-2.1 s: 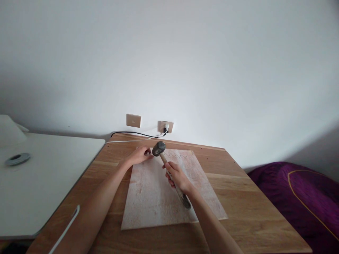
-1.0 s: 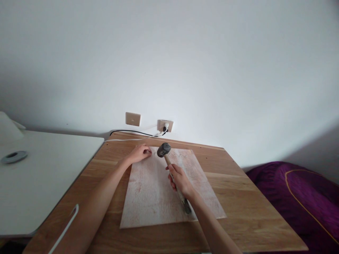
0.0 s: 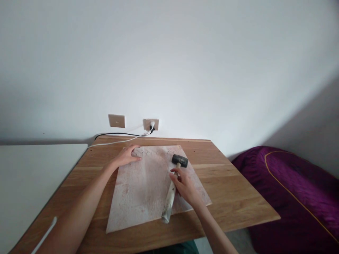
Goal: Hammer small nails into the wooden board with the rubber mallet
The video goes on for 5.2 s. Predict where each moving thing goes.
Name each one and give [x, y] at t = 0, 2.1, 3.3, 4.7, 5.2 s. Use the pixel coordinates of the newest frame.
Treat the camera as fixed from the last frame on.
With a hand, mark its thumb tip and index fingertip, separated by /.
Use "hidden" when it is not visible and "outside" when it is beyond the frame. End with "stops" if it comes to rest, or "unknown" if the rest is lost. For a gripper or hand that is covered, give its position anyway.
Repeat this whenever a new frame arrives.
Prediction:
left hand: [141, 158]/[141, 148] [124, 166]/[123, 159] stops

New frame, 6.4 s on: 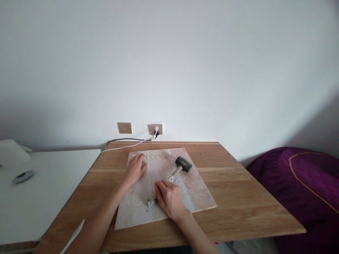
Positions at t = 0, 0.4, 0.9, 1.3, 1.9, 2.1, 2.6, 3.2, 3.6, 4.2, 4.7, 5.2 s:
rubber mallet with black head and pale handle: [171, 181] [171, 181] [171, 181] [171, 181] [171, 181] [172, 181] [194, 190] [201, 190] [205, 180] [182, 178] [201, 182] [240, 179]
pale square wooden board: [161, 183] [161, 183] [161, 183] [161, 183] [161, 183] [161, 183] [161, 183] [161, 183] [161, 183] [161, 183] [181, 183] [219, 179]
left hand: [146, 163]/[146, 156] [144, 163]/[145, 156] [143, 163]/[144, 157] [143, 163]/[144, 157] [144, 164]/[145, 158] [144, 164]/[145, 158] [144, 164]/[145, 157] [144, 164]/[145, 158] [144, 165]/[144, 159] [145, 166]/[146, 159] [163, 166]/[163, 160] [199, 162]/[198, 159]
right hand: [157, 187]/[155, 192] [156, 187]/[154, 191] [159, 186]/[157, 190] [159, 186]/[157, 191] [170, 169]/[168, 169] [172, 169]/[169, 169] [182, 165]/[183, 167] [190, 174]/[187, 169] [195, 166]/[193, 164] [183, 166]/[182, 166] [202, 172]/[199, 170] [239, 167]/[233, 166]

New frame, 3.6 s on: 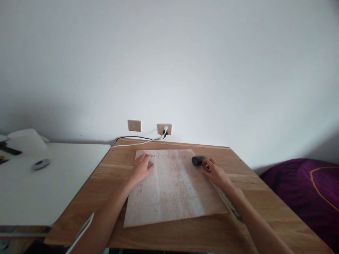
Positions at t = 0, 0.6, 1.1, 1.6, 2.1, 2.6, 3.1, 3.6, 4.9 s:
rubber mallet with black head and pale handle: [216, 185] [191, 180] [212, 187] [255, 188] [258, 188] stops
pale square wooden board: [171, 183] [171, 183] [190, 185] [231, 185] [235, 186] stops
left hand: [151, 164]/[152, 158] [152, 164]/[154, 157] [171, 166]/[171, 160] [209, 166]/[207, 162] [174, 169]/[178, 168] [165, 172]/[170, 171] stops
right hand: [204, 169]/[202, 167] [192, 168]/[190, 168] [212, 176]/[209, 174] [254, 175]/[246, 173] [205, 175]/[200, 169] [171, 182]/[165, 173] [171, 183]/[165, 172] stops

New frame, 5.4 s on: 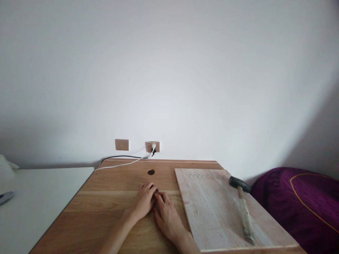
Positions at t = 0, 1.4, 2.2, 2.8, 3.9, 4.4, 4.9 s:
pale square wooden board: [222, 205] [222, 205] [220, 204] [182, 218] [161, 218] stops
left hand: [151, 195]/[158, 194] [150, 196]/[158, 193] [155, 193]/[159, 192] [146, 177]/[147, 175] [146, 185]/[148, 181] stops
right hand: [159, 209]/[152, 195] [159, 211]/[151, 195] [181, 213]/[182, 196] [123, 243]/[138, 208] [181, 179]/[179, 178] [184, 178]/[183, 178] [185, 178]/[183, 179]

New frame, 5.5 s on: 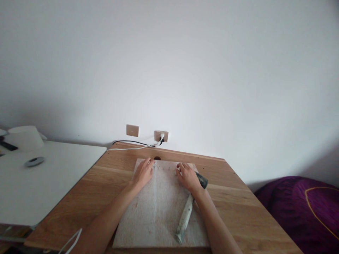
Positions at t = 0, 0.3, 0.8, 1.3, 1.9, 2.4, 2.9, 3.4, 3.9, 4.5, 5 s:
left hand: [149, 168]/[156, 164] [147, 169]/[156, 165] [150, 166]/[156, 165] [157, 169]/[160, 168] [153, 167]/[158, 168] [156, 167]/[154, 168] [160, 172]/[161, 169] [159, 170]/[163, 169] [159, 168]/[163, 168] [159, 167]/[163, 168] [159, 167]/[160, 168]

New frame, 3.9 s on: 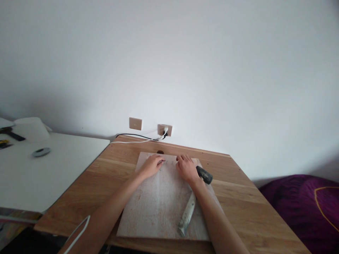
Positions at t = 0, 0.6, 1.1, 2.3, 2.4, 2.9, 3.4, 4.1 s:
right hand: [181, 162]/[179, 161] [178, 162]/[178, 164] [180, 163]/[176, 161] [172, 162]/[172, 162] [173, 161]/[173, 162] [173, 161]/[173, 163] [174, 163]/[171, 163] [173, 163]/[170, 160]

